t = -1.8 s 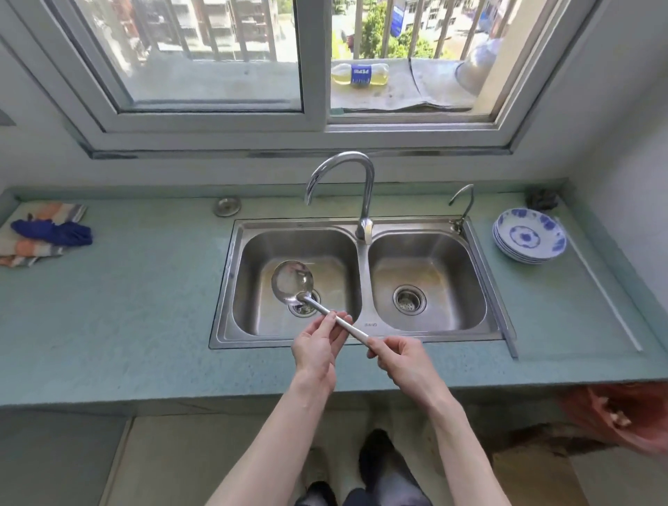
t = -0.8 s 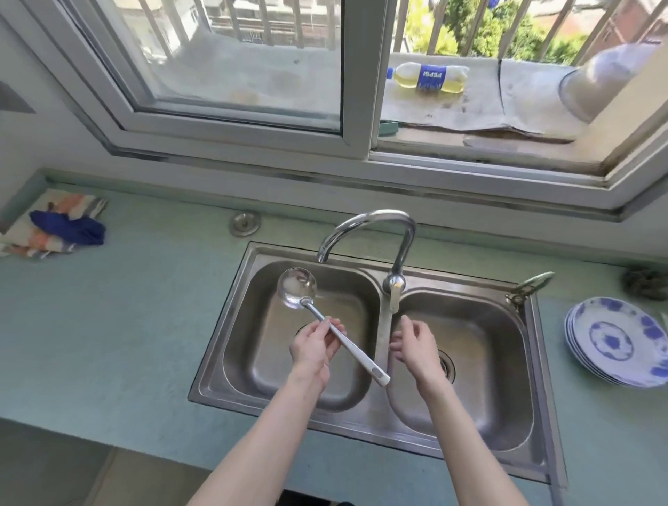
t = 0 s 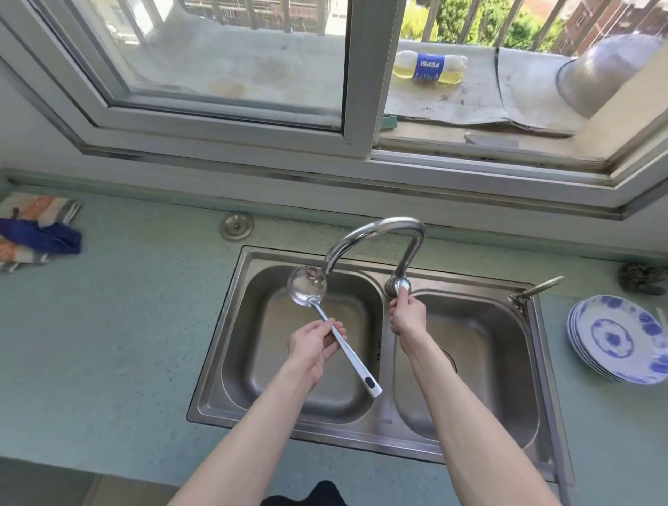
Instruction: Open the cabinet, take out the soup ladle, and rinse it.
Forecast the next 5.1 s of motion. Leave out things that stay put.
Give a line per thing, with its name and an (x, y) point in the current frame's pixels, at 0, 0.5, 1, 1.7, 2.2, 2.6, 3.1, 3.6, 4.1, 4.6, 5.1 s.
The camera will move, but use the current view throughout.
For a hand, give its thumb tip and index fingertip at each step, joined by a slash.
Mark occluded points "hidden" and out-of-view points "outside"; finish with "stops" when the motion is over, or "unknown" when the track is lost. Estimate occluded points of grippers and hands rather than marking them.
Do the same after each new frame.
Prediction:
steel soup ladle: (328, 321) (335, 321) (337, 312) (341, 311) (334, 319) (330, 328) (340, 328) (341, 322) (333, 328) (331, 321) (325, 320)
left hand: (333, 325)/(336, 325) (341, 325)/(344, 325) (336, 306)/(340, 308) (323, 297)/(322, 299) (329, 298)/(327, 298) (303, 284)/(318, 305) (315, 288)/(322, 298) (314, 287)/(316, 266) (314, 336)/(321, 302) (323, 335)/(334, 292) (334, 332)/(332, 287)
right hand: (401, 287)/(389, 307) (381, 315)/(379, 329) (364, 346)/(358, 364) (371, 348)/(369, 366) (359, 349)/(356, 368) (357, 368)/(349, 384) (368, 364)/(360, 381) (369, 353)/(371, 379) (362, 351)/(368, 379) (352, 348)/(354, 376) (344, 348)/(340, 372)

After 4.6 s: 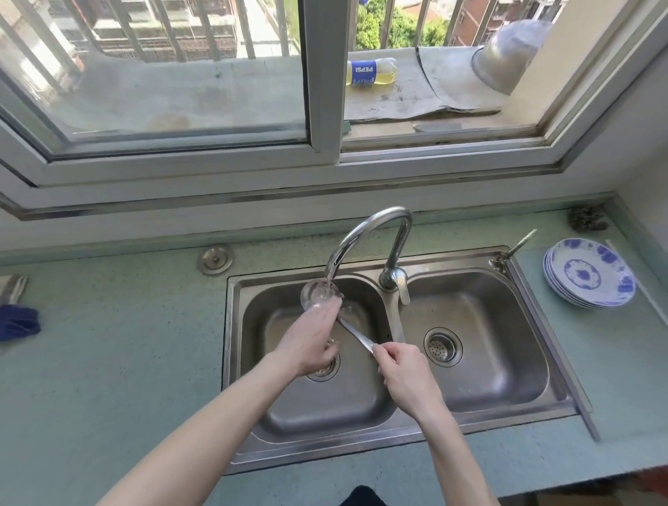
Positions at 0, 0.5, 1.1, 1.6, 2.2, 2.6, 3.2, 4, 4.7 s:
steel soup ladle: (347, 324) (341, 325) (339, 326) (339, 323) (338, 323) (336, 319) (342, 326) (335, 298) (322, 281)
left hand: (337, 343)/(337, 298) (349, 336)/(333, 294) (342, 341)/(334, 298) (326, 334)/(329, 292) (327, 331)/(324, 291) (311, 322)/(317, 283) (335, 325)/(329, 313) (334, 285)/(336, 287) (309, 269)/(318, 272)
right hand: (375, 345)/(385, 371) (367, 347)/(370, 371) (367, 347)/(374, 374) (366, 344)/(375, 373) (364, 345)/(366, 369) (369, 346)/(364, 366) (370, 349)/(369, 358) (365, 323)/(357, 340) (364, 303)/(357, 318)

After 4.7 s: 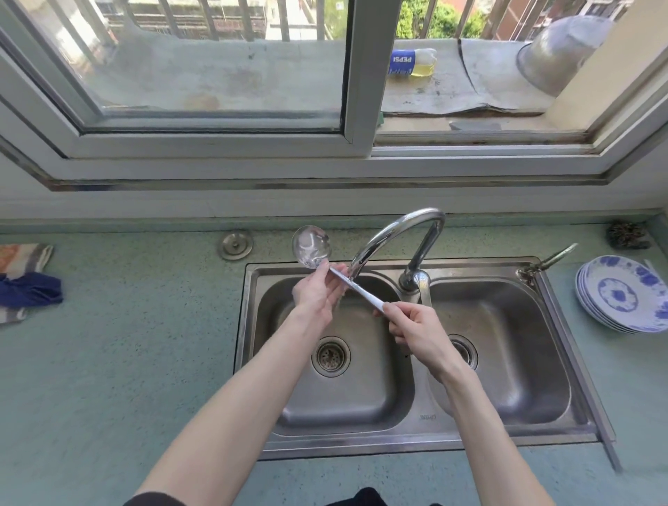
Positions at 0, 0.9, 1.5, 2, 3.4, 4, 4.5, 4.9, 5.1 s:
steel soup ladle: (343, 278) (333, 281) (337, 292) (320, 273) (302, 268) (299, 266) (305, 278) stops
left hand: (331, 265)/(340, 268) (320, 272)/(327, 274) (317, 279)/(321, 282) (354, 284)/(352, 282) (324, 274)/(328, 274) (326, 273)/(330, 275) (351, 282)/(345, 279) (330, 277)/(327, 279) (334, 279)/(328, 281)
right hand: (386, 305)/(377, 319) (372, 295)/(367, 314) (388, 305)/(385, 324) (360, 280)/(363, 304) (354, 286)/(353, 307) (361, 278)/(353, 297) (360, 276)/(358, 298) (348, 279)/(350, 287) (364, 272)/(354, 293)

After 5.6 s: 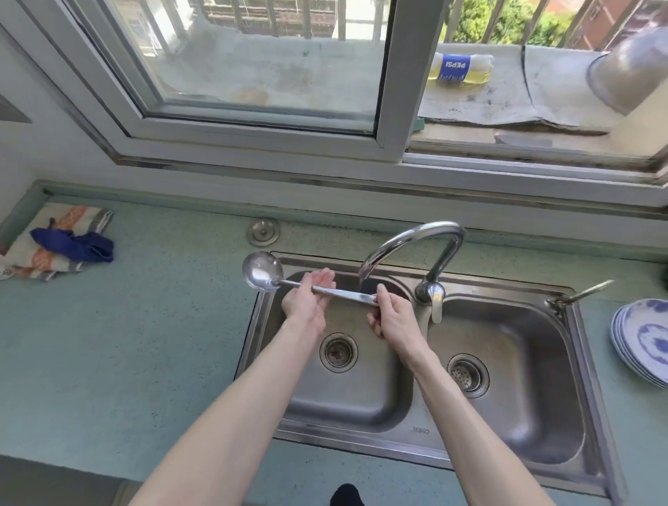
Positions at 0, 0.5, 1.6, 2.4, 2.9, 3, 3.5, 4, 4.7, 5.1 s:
steel soup ladle: (308, 287) (314, 287) (293, 267) (306, 277) (328, 277) (334, 276) (361, 291) (379, 303) (389, 302) (379, 306)
left hand: (310, 276)/(319, 276) (304, 280)/(329, 277) (311, 264)/(317, 260) (329, 275)/(333, 272) (341, 282)/(343, 276) (354, 282)/(353, 278) (347, 269)/(353, 272) (358, 283)/(359, 281) (355, 269)/(366, 277) (349, 268)/(349, 280)
right hand: (380, 285)/(374, 311) (357, 281)/(374, 307) (341, 262)/(342, 286) (371, 264)/(357, 293) (367, 303)/(362, 300) (364, 309)/(364, 309) (388, 335)/(391, 340) (405, 348)/(413, 344) (401, 328)/(413, 334) (397, 330)/(406, 331)

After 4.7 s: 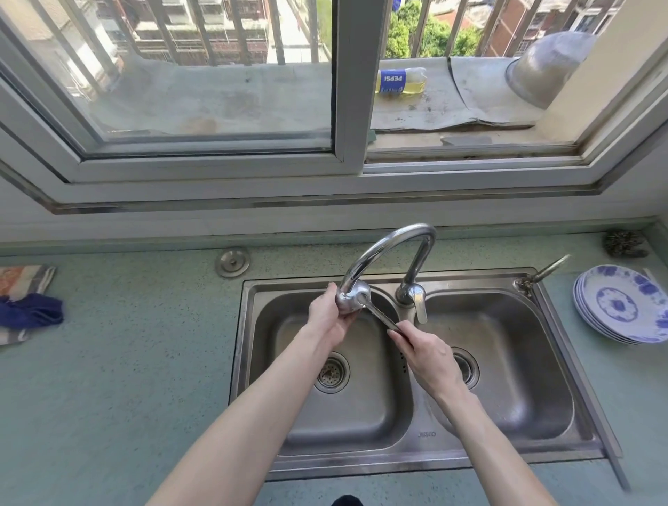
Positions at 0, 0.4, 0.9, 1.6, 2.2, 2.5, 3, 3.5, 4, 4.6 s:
steel soup ladle: (375, 311) (366, 317) (358, 313) (363, 314) (366, 319) (373, 312) (359, 302) (350, 305) (359, 307) (336, 296)
left hand: (336, 284)/(349, 290) (330, 284)/(332, 297) (326, 288)/(334, 292) (317, 286)/(333, 303) (318, 293)/(337, 300) (336, 288)/(354, 291) (349, 294)/(353, 287) (321, 278)/(332, 285) (327, 283)/(344, 289) (353, 300)/(361, 299)
right hand: (391, 334)/(404, 338) (388, 338)/(397, 337) (377, 333)/(382, 329) (380, 337)/(387, 336) (384, 341)/(392, 343) (388, 338)/(397, 342) (373, 327)/(382, 333) (376, 337)/(389, 341) (413, 326)/(429, 358) (380, 302)/(382, 331)

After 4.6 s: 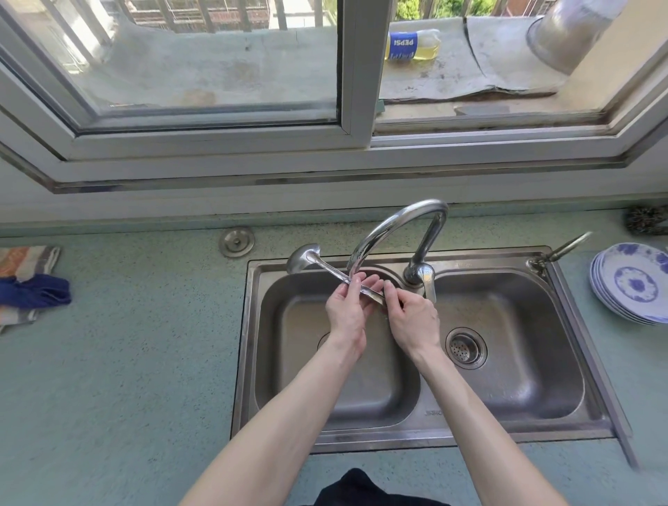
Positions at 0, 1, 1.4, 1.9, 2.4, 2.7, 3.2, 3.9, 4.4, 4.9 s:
steel soup ladle: (342, 276) (333, 267) (330, 267) (324, 260) (329, 262) (330, 263) (332, 271) (333, 299) (346, 303) (337, 308)
left hand: (360, 280)/(368, 280) (340, 265)/(349, 264) (345, 273)/(355, 271) (338, 267)/(346, 262) (344, 272)/(353, 268) (322, 256)/(333, 254) (334, 268)/(341, 272) (334, 299)/(335, 299) (347, 302)/(349, 302) (342, 311)/(341, 310)
right hand: (388, 282)/(389, 312) (389, 275)/(386, 305) (382, 280)/(378, 296) (379, 290)/(382, 304) (368, 293)/(370, 298) (373, 291)/(374, 303) (390, 286)/(386, 325) (426, 303)/(431, 277) (424, 331)/(429, 288) (401, 318)/(395, 307)

